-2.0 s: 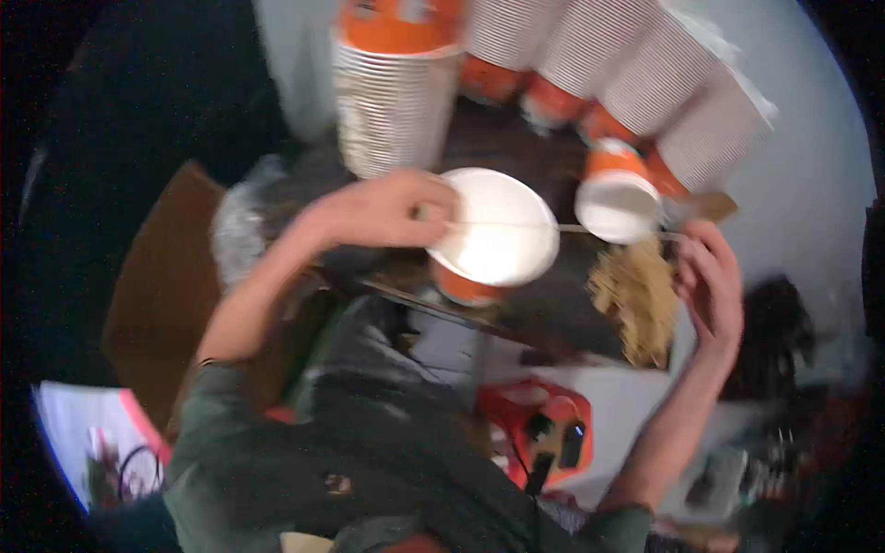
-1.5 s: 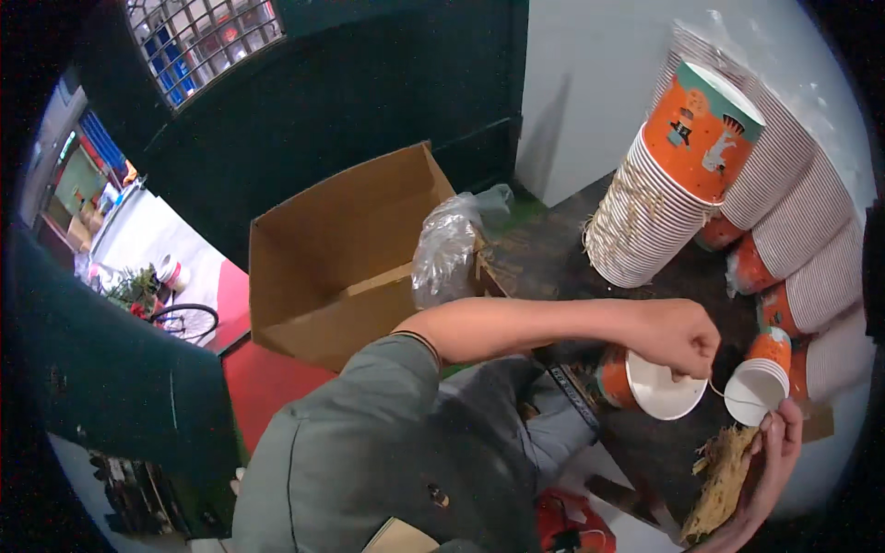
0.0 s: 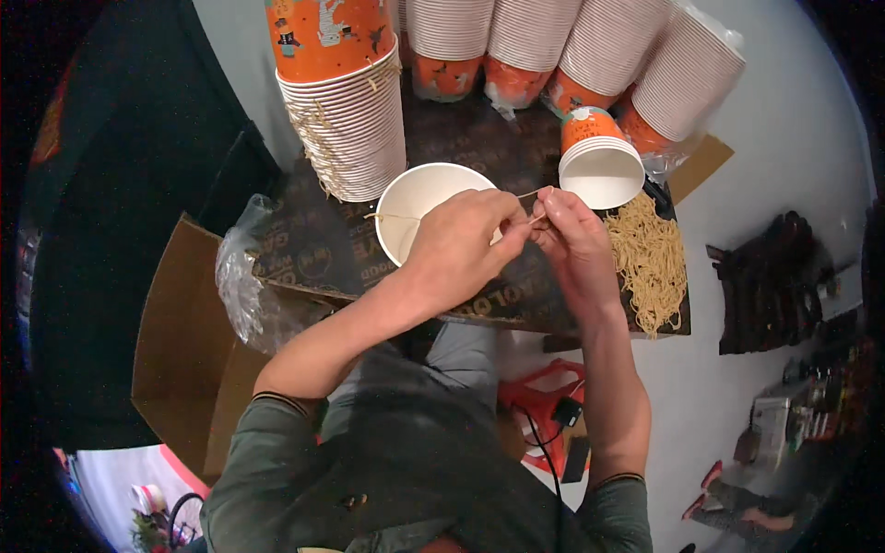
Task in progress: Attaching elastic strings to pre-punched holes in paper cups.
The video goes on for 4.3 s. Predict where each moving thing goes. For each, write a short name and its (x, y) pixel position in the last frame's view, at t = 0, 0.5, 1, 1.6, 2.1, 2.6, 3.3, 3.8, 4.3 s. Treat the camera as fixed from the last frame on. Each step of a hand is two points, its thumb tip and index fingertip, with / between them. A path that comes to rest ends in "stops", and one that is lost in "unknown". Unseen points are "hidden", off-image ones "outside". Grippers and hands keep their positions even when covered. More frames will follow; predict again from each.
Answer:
large orange paper cup with white interior: (431, 214) (434, 221) (435, 223) (436, 222) (433, 199) (426, 214) (434, 217) (436, 209) (428, 232)
tan elastic string: (523, 198) (394, 226) (401, 227) (518, 234) (486, 180) (460, 172) (473, 181) (471, 198) (484, 215)
left hand: (526, 232)/(512, 224) (511, 213)/(502, 212) (520, 210)/(511, 213) (505, 218)/(494, 215) (457, 247)/(468, 222) (425, 238)/(435, 208) (436, 247)/(447, 209) (459, 260)/(466, 226) (470, 264)/(469, 255)
right hand: (555, 196)/(538, 194) (547, 218)/(549, 193) (533, 216)/(527, 208) (541, 195)/(532, 200) (556, 155)/(551, 154) (485, 242)/(494, 233) (491, 248)/(502, 240) (493, 258)/(499, 249) (494, 271)/(501, 263)

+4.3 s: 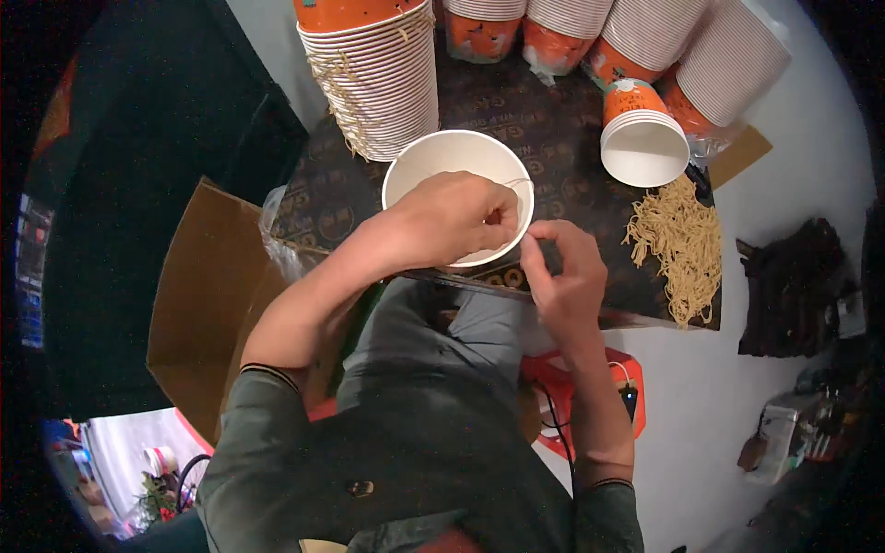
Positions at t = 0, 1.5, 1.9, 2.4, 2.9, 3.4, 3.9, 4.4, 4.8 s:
large orange paper cup with white interior: (458, 196) (455, 211) (474, 213) (480, 211) (490, 215) (493, 226) (496, 234) stops
tan elastic string: (520, 181) hidden (540, 218) (560, 223) (573, 210) (579, 234) (578, 223) (577, 224) (580, 235)
left hand: (502, 233)/(501, 224) (492, 210)/(495, 202) (539, 228)/(533, 231) (548, 226)/(543, 228) (559, 218)/(553, 224) (567, 234)/(567, 242) (567, 232)/(566, 244) (571, 232)/(568, 243) (571, 237)/(572, 239)
right hand: (527, 242)/(535, 234) (511, 210)/(517, 203) (551, 234)/(549, 217) (580, 240)/(573, 228) (588, 227)/(589, 215) (584, 224)/(588, 210) (593, 234)/(604, 219) (578, 245)/(590, 232) (586, 255)/(589, 245)

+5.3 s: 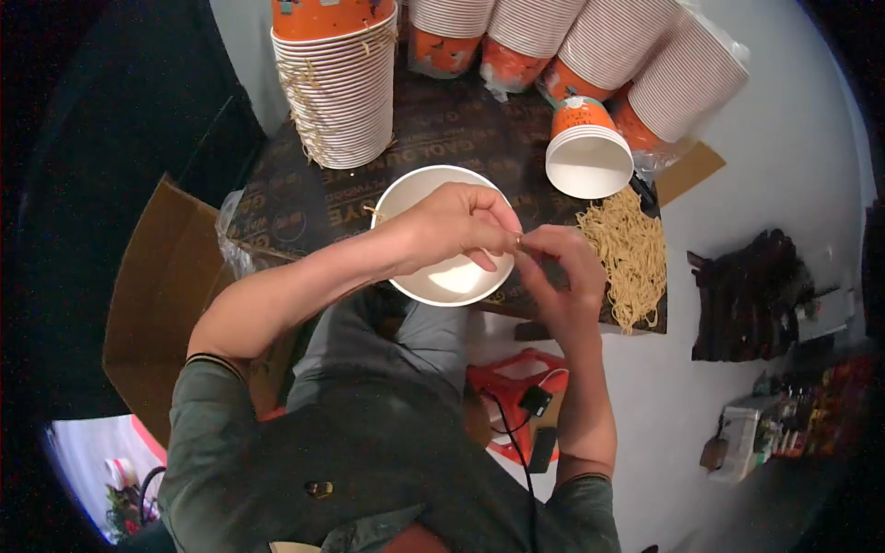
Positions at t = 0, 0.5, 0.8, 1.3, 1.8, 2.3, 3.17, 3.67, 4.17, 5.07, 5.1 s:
large orange paper cup with white interior: (445, 236) (437, 230) (437, 229) (433, 216) (435, 222) (444, 239) (456, 211) (463, 208) (469, 199) (461, 200) (461, 201)
tan elastic string: (519, 241) (506, 236) (503, 236) (506, 229) (395, 215) (477, 232) (440, 250) (436, 257) (432, 243) (455, 209) (455, 207)
left hand: (510, 244)/(514, 240) (502, 241)/(504, 234) (500, 238)/(512, 228) (503, 232)/(516, 218) (508, 262)/(541, 240) (507, 302)/(521, 279) (498, 260)/(506, 252) (504, 245)/(508, 235) (507, 233)/(507, 227) (498, 218)/(489, 221) (500, 216)/(491, 219)
right hand: (520, 256)/(527, 243) (511, 249)/(515, 245) (505, 248)/(507, 244) (512, 234)/(503, 233) (524, 247)/(511, 247) (549, 243)/(546, 236) (522, 258)/(520, 242) (510, 253)/(512, 248) (518, 237)/(506, 230) (521, 259)/(515, 259) (521, 259)/(517, 258)

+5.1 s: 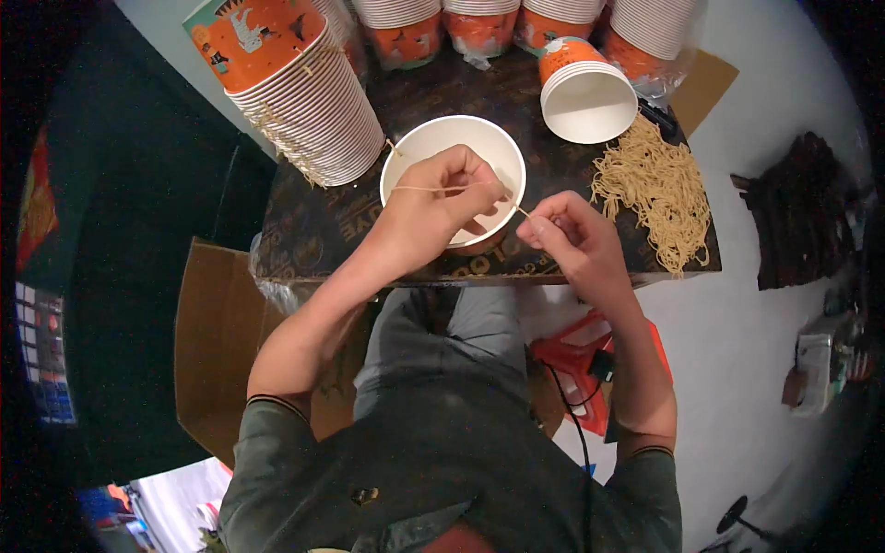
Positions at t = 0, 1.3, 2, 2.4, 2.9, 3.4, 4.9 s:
large orange paper cup with white interior: (452, 182) (448, 188) (454, 186) (454, 187) (454, 188) (457, 188) (476, 198)
tan elastic string: (449, 189) (465, 176) (468, 189) (468, 187) (466, 183) (468, 182) (436, 165)
left hand: (496, 186)/(490, 191) (532, 201)/(523, 201) (520, 217)/(511, 219) (519, 215)/(510, 220) (510, 211)/(505, 217) (512, 217)/(514, 216) (521, 245)/(522, 246)
right hand: (536, 225)/(531, 225) (529, 215)/(522, 210) (532, 209)/(525, 213) (533, 216)/(524, 206) (526, 225)/(522, 224) (529, 227)/(536, 217) (550, 243)/(542, 224)

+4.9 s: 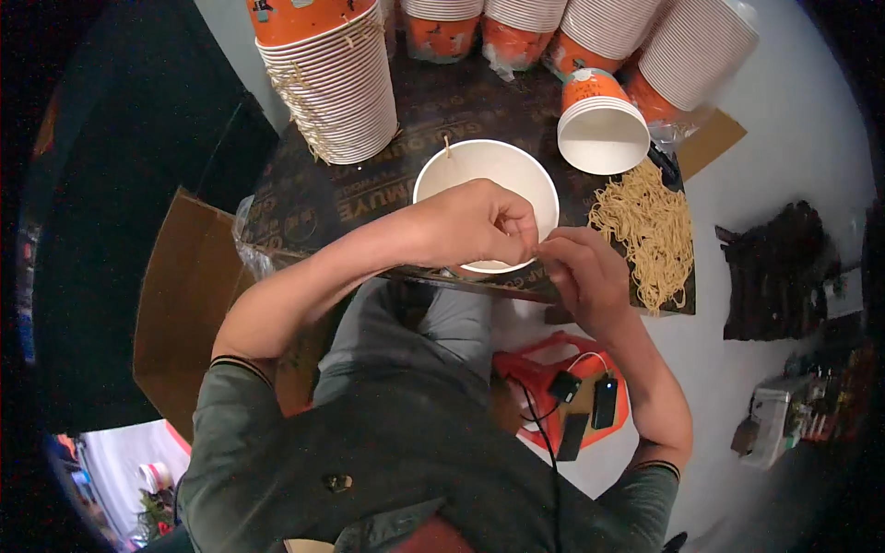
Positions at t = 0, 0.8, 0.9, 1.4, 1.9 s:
tan elastic string: (454, 166) (450, 173) (450, 174) (443, 184) (468, 189)

